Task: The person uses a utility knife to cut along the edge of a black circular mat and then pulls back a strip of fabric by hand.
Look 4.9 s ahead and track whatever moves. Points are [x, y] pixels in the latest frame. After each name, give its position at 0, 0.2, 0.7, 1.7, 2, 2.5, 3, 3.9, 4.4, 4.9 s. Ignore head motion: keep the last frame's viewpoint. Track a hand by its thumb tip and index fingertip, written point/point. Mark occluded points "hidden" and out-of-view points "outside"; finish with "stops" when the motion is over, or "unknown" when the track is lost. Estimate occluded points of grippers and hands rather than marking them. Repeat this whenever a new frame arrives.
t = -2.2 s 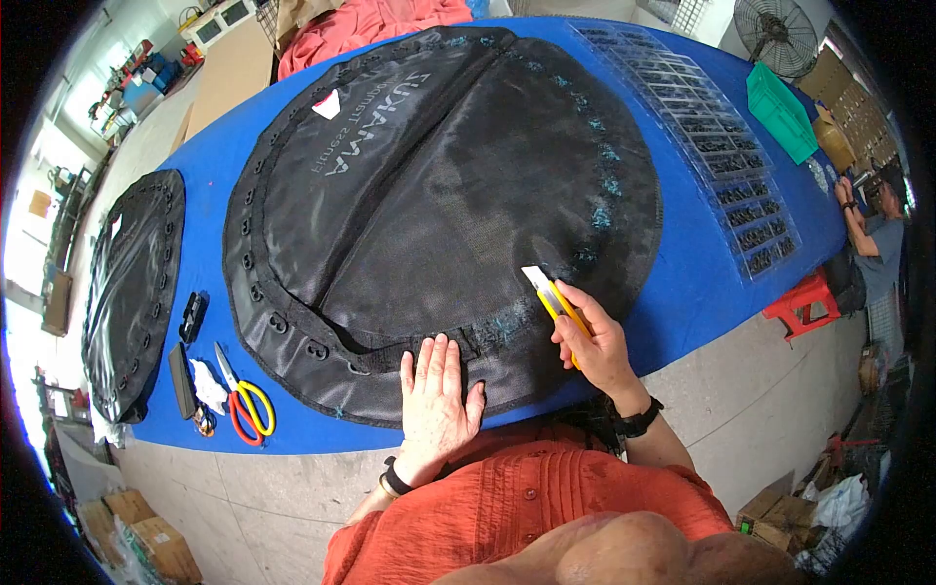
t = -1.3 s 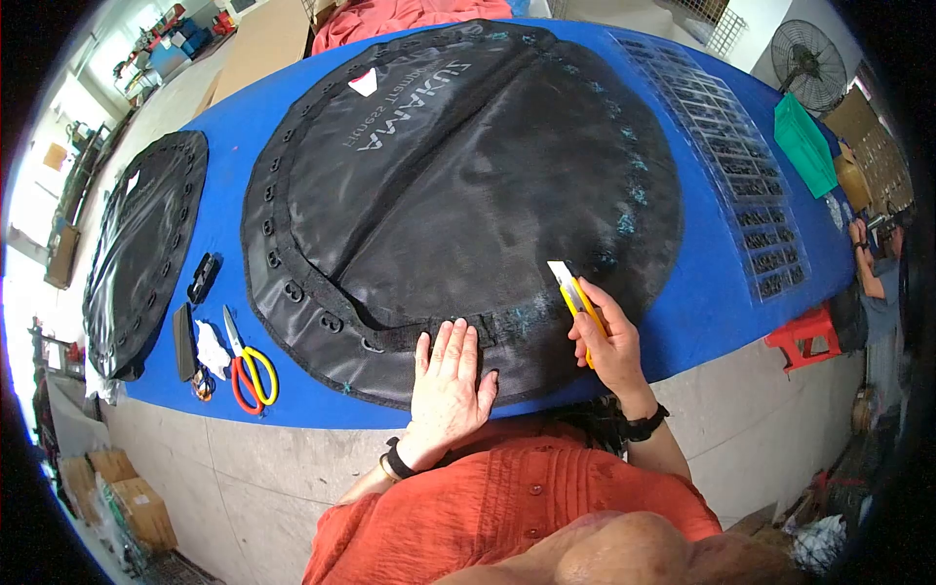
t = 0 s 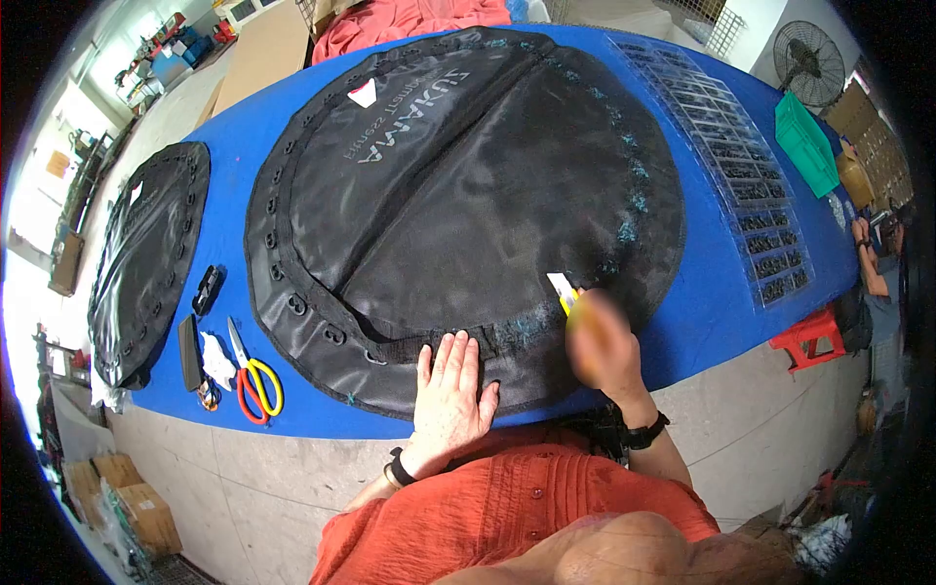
yellow utility knife: [569, 301] [575, 312] stops

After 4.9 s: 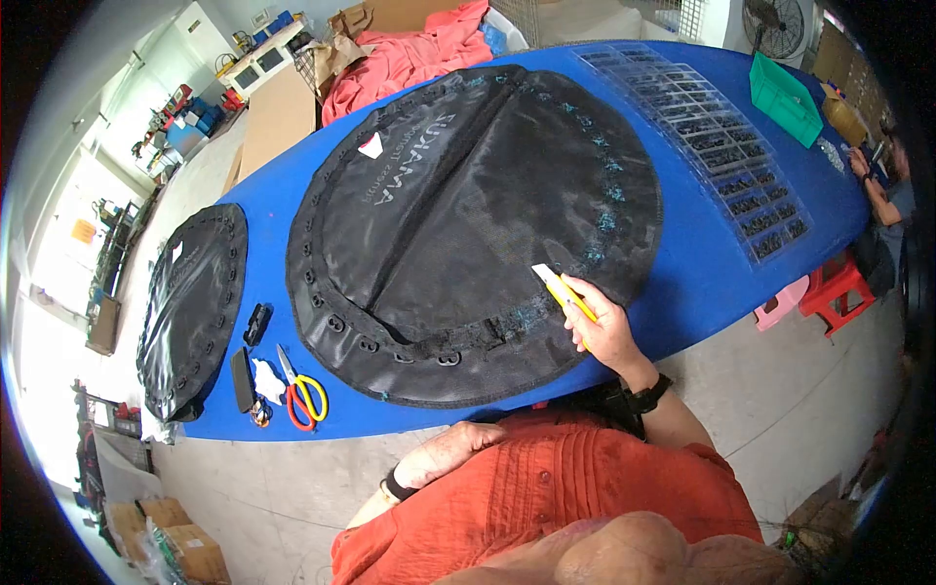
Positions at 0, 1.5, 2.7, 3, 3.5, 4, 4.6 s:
left hand: [500, 459]/[510, 444] [516, 437]/[533, 427] [547, 437]/[564, 440] [521, 450]/[545, 442] [524, 470]/[528, 469] [515, 463]/[516, 461] [448, 374]/[444, 377]

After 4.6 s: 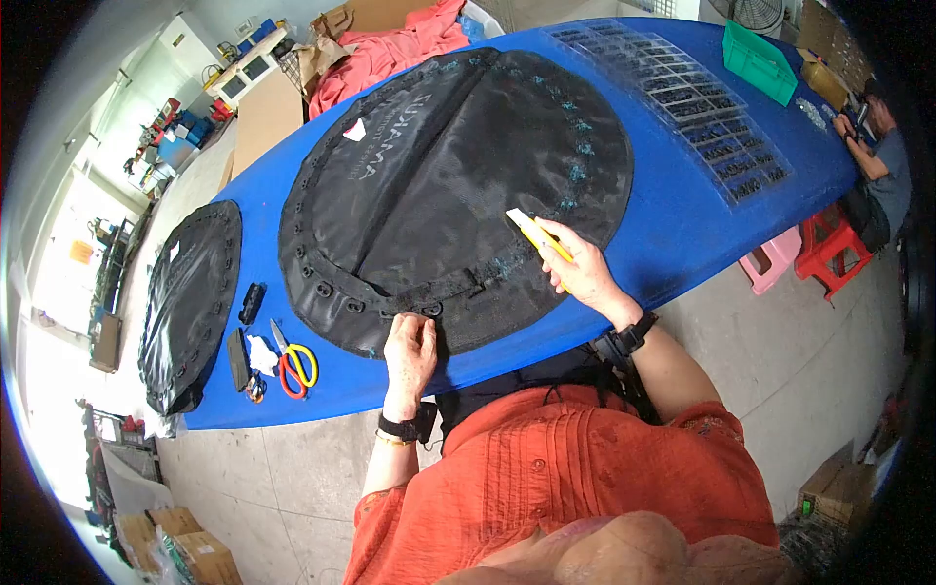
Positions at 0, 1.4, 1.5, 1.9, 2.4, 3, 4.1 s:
left hand: [429, 321]/[426, 325] [435, 328]/[432, 330] [435, 328]/[433, 329] [440, 313]/[436, 318] [478, 301]/[476, 302] [515, 386]/[531, 373] [497, 390]/[508, 381]

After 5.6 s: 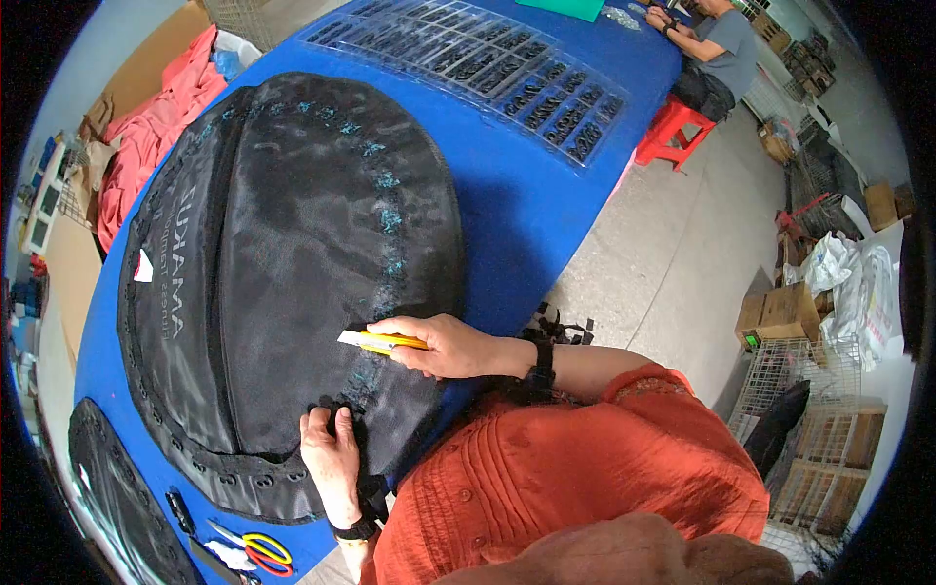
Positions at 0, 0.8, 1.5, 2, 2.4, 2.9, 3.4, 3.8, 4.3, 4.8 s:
yellow utility knife: [382, 341] [375, 357] [376, 358] [371, 355] [379, 364] stops
left hand: [342, 411]/[330, 417] [337, 412]/[332, 423] [335, 413]/[335, 426] [333, 423]/[332, 419] [368, 514]/[365, 501] [437, 567]/[441, 572] [439, 575]/[447, 569] [436, 558]/[435, 557] [435, 551]/[429, 551] [323, 424]/[312, 421]
right hand: [396, 356]/[372, 329] [389, 372]/[364, 344] [388, 372]/[365, 345] [383, 367]/[362, 341] [391, 368]/[369, 344] stops

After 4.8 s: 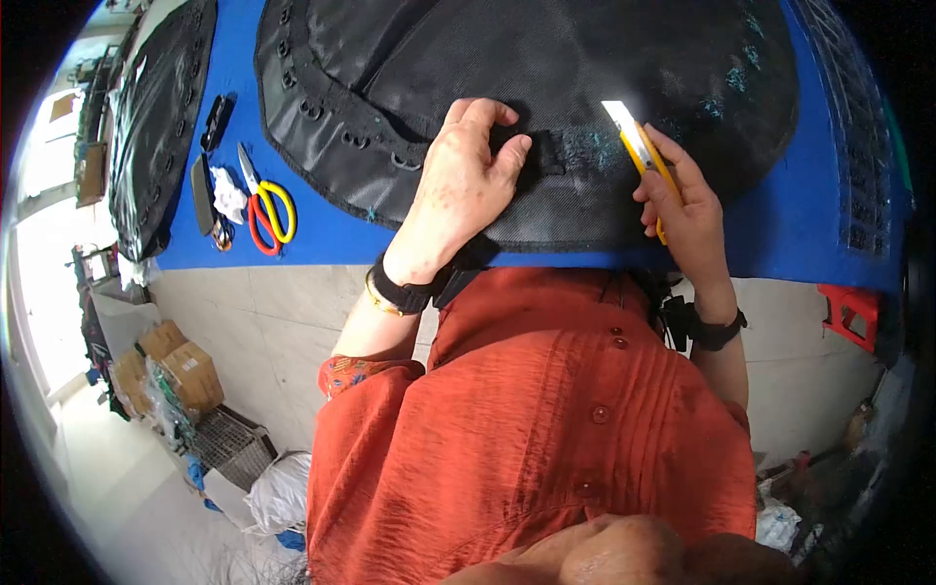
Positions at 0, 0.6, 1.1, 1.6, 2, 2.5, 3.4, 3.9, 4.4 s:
yellow utility knife: [642, 155] [617, 165] [595, 160] [600, 173] [611, 190] [609, 183] [596, 170] [603, 193] [633, 178]
left hand: [523, 141]/[509, 126] [535, 149]/[514, 150] [533, 148]/[514, 153] [529, 148]/[511, 151] [538, 147]/[515, 144] [539, 151]/[520, 146] [531, 152]/[516, 147] [529, 152]/[514, 148] [538, 161]/[528, 136]
right hand: [648, 176]/[647, 132] [625, 188]/[617, 147] [607, 182]/[598, 141] [612, 191]/[600, 153] [621, 209]/[607, 170] [622, 203]/[610, 163] [605, 188]/[594, 149] [615, 211]/[601, 173] [642, 200]/[631, 163]

